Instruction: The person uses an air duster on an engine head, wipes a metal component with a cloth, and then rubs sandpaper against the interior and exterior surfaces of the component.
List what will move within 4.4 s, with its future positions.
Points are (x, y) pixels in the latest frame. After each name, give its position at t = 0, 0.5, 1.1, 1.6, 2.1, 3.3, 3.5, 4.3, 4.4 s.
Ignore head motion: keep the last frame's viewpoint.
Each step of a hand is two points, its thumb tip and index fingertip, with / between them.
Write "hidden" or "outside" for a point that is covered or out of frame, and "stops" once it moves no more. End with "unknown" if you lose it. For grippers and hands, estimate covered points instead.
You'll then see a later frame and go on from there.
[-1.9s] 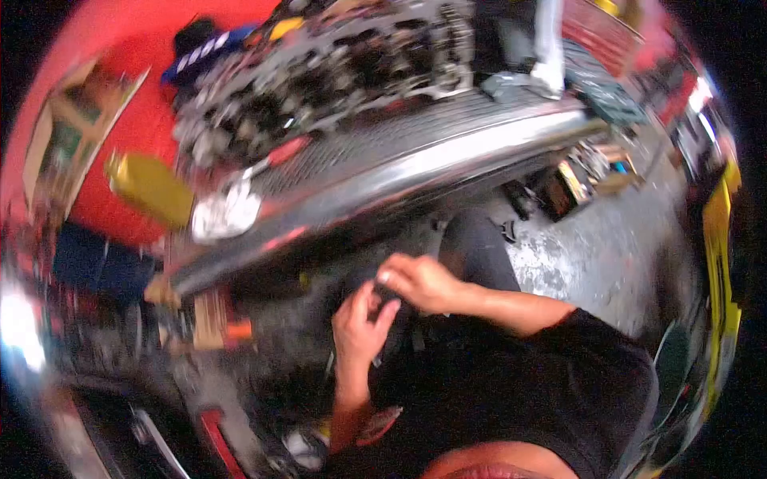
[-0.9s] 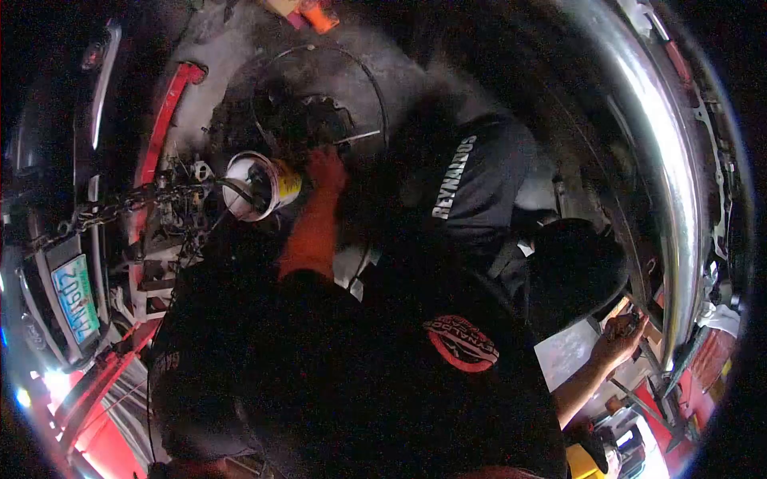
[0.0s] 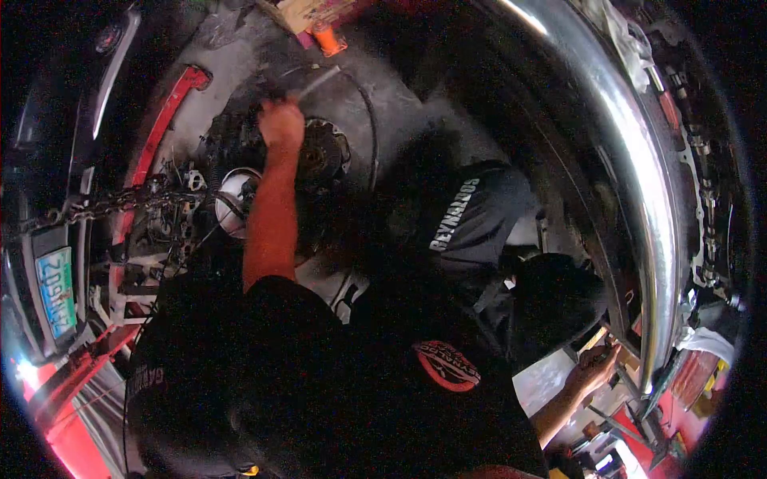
metal air duster gun: (295, 97) (474, 204) (564, 317) (651, 316) (703, 234) hidden hidden hidden hidden
small metal camshaft cap: (603, 357) (519, 314) (614, 316) (707, 307) (693, 286) hidden hidden hidden hidden
left hand: (292, 108)/(287, 108) (485, 175)/(481, 180) (575, 207)/(594, 188) (541, 358)/(618, 297) (617, 286)/(645, 234) (668, 234)/(686, 168) (692, 249)/(708, 187) (698, 270)/(715, 196) (685, 268)/(703, 196)
right hand: (598, 352)/(614, 342) (508, 311)/(510, 299) (601, 313)/(565, 305) (732, 283)/(723, 273) (715, 272)/(704, 260) (694, 241)/(685, 235) stops

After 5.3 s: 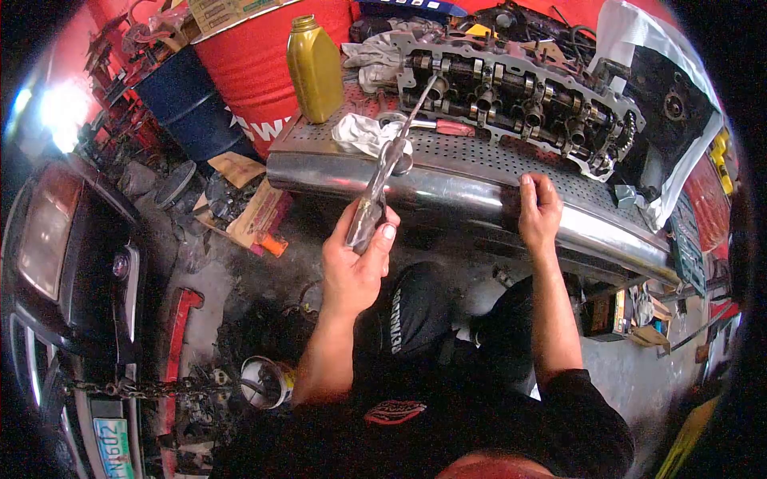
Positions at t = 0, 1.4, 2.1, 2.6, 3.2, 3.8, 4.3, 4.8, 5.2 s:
metal air duster gun: (380, 180) (374, 187) (353, 186) (363, 189) (365, 179) (368, 174) (370, 171) (365, 176) (272, 202)
left hand: (391, 226)/(385, 199) (383, 240)/(370, 208) (362, 251)/(351, 206) (370, 248)/(356, 210) (376, 234)/(363, 202) (379, 229)/(367, 199) (379, 223)/(367, 190) (373, 232)/(362, 200) (305, 257)/(316, 269)
right hand: (525, 177)/(525, 181) (525, 179)/(525, 180) (639, 168)/(626, 163) (626, 141)/(629, 156) (627, 145)/(630, 152) (623, 150)/(626, 155) (625, 146)/(629, 151) (621, 149)/(626, 153) (625, 173)/(614, 183)

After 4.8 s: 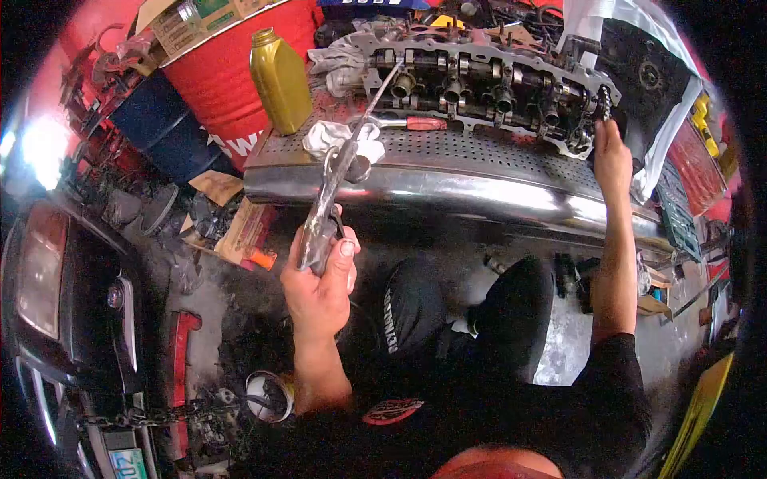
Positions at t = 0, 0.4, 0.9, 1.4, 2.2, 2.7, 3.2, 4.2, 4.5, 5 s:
metal air duster gun: (333, 184) (246, 221) (303, 296) (294, 293) (330, 291) (364, 298) hidden hidden hidden hidden
small metal camshaft cap: hidden hidden (586, 207) (496, 252) (471, 237) (455, 227) (426, 240) (424, 149) (423, 122) (415, 126)
large white cloth: (339, 143) (339, 143) (339, 143) (339, 143) (371, 158) (380, 153) (380, 153) (398, 114) (352, 176) (353, 181)
left hand: (347, 240)/(334, 209) (285, 272)/(297, 282) (278, 324)/(282, 306) (280, 319)/(288, 306) (327, 306)/(324, 293) (362, 304)/(357, 296) (437, 255)/(429, 241) (399, 114)/(384, 121) (430, 134)/(413, 127) (424, 137)/(405, 137)
right hand: (597, 124)/(603, 128) (603, 148)/(593, 159) (594, 204)/(588, 186) (501, 251)/(487, 233) (387, 135)/(371, 122) (456, 238)/(450, 214) (427, 249)/(430, 228) (601, 121)/(606, 125) (622, 114)/(619, 128) (616, 111)/(616, 120)

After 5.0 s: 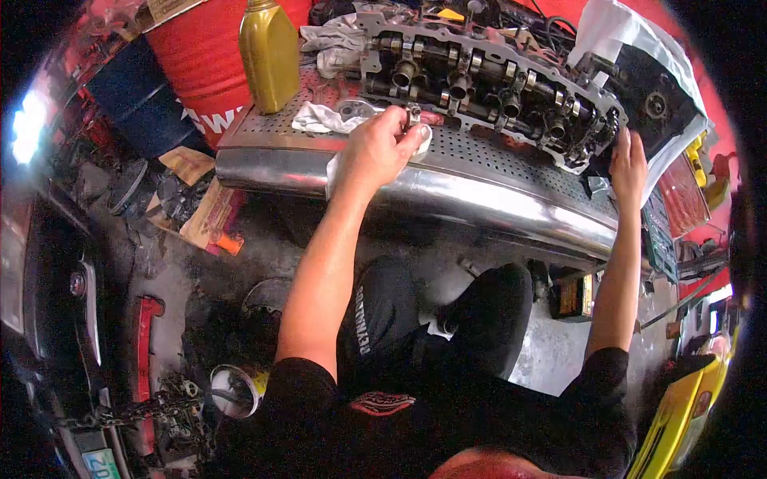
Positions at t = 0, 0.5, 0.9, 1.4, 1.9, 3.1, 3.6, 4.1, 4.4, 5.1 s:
small metal camshaft cap: (413, 117) (416, 117) (421, 126) (422, 126) (423, 125) (423, 142) stops
left hand: (423, 130)/(401, 128) (423, 129)/(410, 122) (423, 140)/(414, 127) (424, 141)/(413, 128) (425, 141)/(416, 128) (398, 76)/(408, 46) (393, 85)/(410, 49) stops
right hand: (622, 133)/(619, 140) (611, 139)/(609, 143) (605, 147)/(608, 143) (605, 143)/(603, 143) (619, 121)/(619, 121) (614, 143)/(615, 130) (615, 148)/(613, 137) (611, 153)/(616, 146) (607, 154)/(614, 146) (596, 152)/(608, 145)

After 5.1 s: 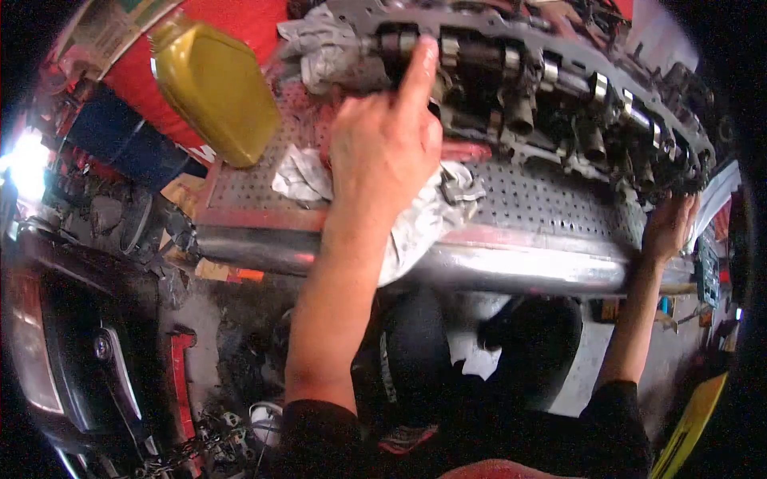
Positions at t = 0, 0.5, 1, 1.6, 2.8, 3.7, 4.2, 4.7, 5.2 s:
small metal camshaft cap: (461, 192) (461, 192) (471, 187) hidden (522, 176) (518, 192) stops
camshaft with sprocket: (574, 84) hidden hidden (550, 141) (545, 74) (561, 74) (565, 74) (599, 95) (642, 130)
left hand: (422, 117)/(430, 45) (438, 114)/(455, 92) (463, 198)/(463, 173) (432, 151)/(455, 151) (523, 190)/(503, 184) (518, 211)/(503, 188) (527, 220)/(502, 188) (386, 159)/(366, 129) (459, 197)/(455, 184)
right hand: (673, 192)/(689, 189) (688, 187)/(681, 180) (691, 191)/(691, 172) (697, 195)/(693, 168) (692, 189)/(691, 166) (700, 205)/(701, 177) (705, 172)/(688, 146) (671, 168)/(691, 145) (696, 201)/(701, 190)

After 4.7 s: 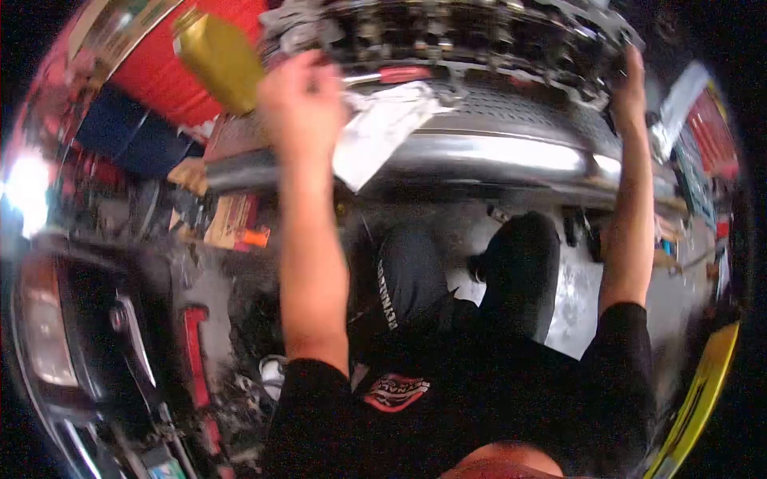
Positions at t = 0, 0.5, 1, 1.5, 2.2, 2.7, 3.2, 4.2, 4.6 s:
grey sandpaper piece: hidden (649, 138) (623, 126) (511, 133) (340, 65) (349, 12) (353, 8) (422, 121) (433, 134)
camshaft with sprocket: (511, 12) (541, 21) (517, 12) (479, 2) (479, 2) (463, 7) (461, 10) (471, 3) (471, 3)
left hand: (331, 70)/(317, 55) (400, 99)/(394, 91) (394, 102)/(383, 88) (499, 136)/(487, 119) (368, 75)/(370, 50) (365, 28)/(370, 5) (370, 19)/(371, 5) (432, 139)/(426, 133) (439, 141)/(426, 132)
right hand: (607, 63)/(622, 40) (628, 74)/(643, 75) (619, 112)/(639, 114) (511, 134)/(513, 98) (572, 85)/(584, 59) (635, 60)/(633, 45) (629, 62)/(634, 48) (438, 129)/(426, 114) (444, 141)/(439, 140)

